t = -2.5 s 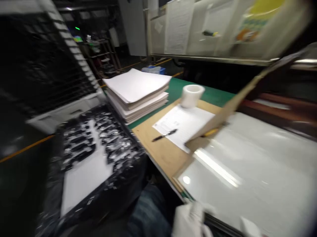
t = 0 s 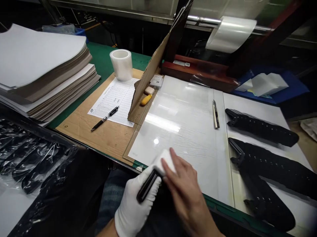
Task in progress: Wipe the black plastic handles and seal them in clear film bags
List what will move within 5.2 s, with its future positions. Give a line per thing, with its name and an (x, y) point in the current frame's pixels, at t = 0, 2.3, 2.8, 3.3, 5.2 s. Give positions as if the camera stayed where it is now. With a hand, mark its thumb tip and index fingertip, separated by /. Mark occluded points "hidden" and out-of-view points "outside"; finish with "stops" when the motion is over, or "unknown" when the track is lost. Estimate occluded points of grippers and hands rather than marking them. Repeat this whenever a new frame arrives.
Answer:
black plastic handle: (148, 185) hidden (160, 155) (161, 143) (185, 139)
white sponge pad: (166, 161) (152, 120) stops
clear film strip: hidden hidden hidden (205, 89) (198, 115)
roll of clear film: (232, 33) (232, 33) (232, 33) (239, 24) (228, 35)

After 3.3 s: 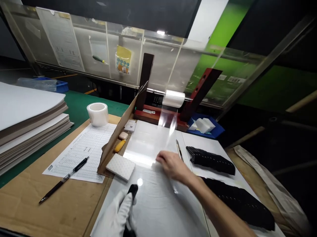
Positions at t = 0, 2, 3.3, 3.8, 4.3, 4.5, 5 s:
black plastic handle: (131, 201) (158, 187) stops
white sponge pad: (120, 167) (120, 167) (106, 168) outside outside outside outside
clear film strip: (166, 135) (165, 156) stops
left hand: (137, 187)/(138, 203) outside/(197, 231) outside/(101, 233) outside unknown

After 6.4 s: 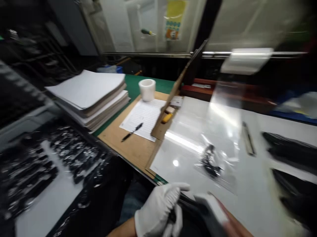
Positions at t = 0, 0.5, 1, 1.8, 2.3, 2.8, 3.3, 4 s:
black plastic handle: (182, 203) (176, 201) (185, 197) (195, 210) (209, 218) (184, 215) (164, 211) (157, 192)
white sponge pad: (212, 208) hidden hidden (190, 193) (209, 227) (175, 205) (170, 194) (170, 133)
left hand: (182, 186)/(189, 190) (174, 183)/(187, 190) (182, 182)/(197, 208) (192, 201)/(193, 221) (199, 227)/(191, 205) (174, 182)/(184, 211) (181, 201)/(181, 189) (164, 190)/(165, 175)

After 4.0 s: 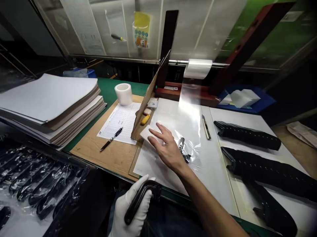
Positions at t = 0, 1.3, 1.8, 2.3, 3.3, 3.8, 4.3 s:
black plastic handle: (183, 150) (183, 150) (183, 150) (183, 150) (183, 150) (180, 164) (177, 165)
black plastic handle: (141, 196) hidden outside (215, 220) (189, 137) (190, 151) (183, 152)
clear film strip: (190, 123) (190, 123) (190, 123) (190, 123) (189, 129) (188, 139) (184, 145)
utility knife: (206, 128) (206, 128) (206, 128) (206, 128) (206, 128) (206, 128) (201, 122)
right hand: (149, 136)/(149, 128) (279, 230)/(275, 225) outside unknown

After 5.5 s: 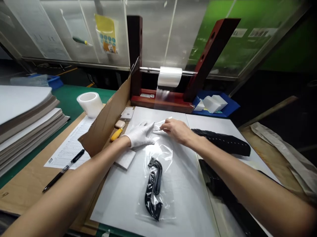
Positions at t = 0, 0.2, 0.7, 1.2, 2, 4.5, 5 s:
clear film strip: (158, 161) (161, 163) (159, 167) (157, 173) (160, 196) hidden hidden
utility knife: (161, 130) (184, 134) (176, 140) stops
right hand: (165, 129)/(164, 130) (184, 132)/(182, 134) (164, 142)/(167, 143) (173, 152)/(170, 153) (168, 178)/(161, 159) outside outside

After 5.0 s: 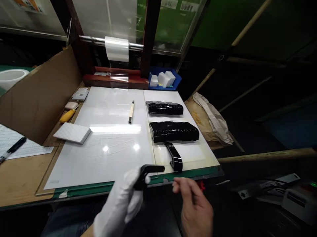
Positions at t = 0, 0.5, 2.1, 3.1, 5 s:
black plastic handle: (147, 171) (44, 203) (77, 198) (67, 194) (59, 210)
white sponge pad: (72, 133) (72, 133) (95, 168) (89, 166) (92, 198)
left hand: (142, 164)/(153, 181) (28, 210)/(47, 210) (76, 205)/(82, 188) (43, 191)/(80, 174) (41, 195)/(72, 186)
right hand: (182, 180)/(174, 181) (71, 176)/(78, 176) (82, 193)/(62, 189) (83, 186)/(59, 184) (72, 194)/(83, 187)

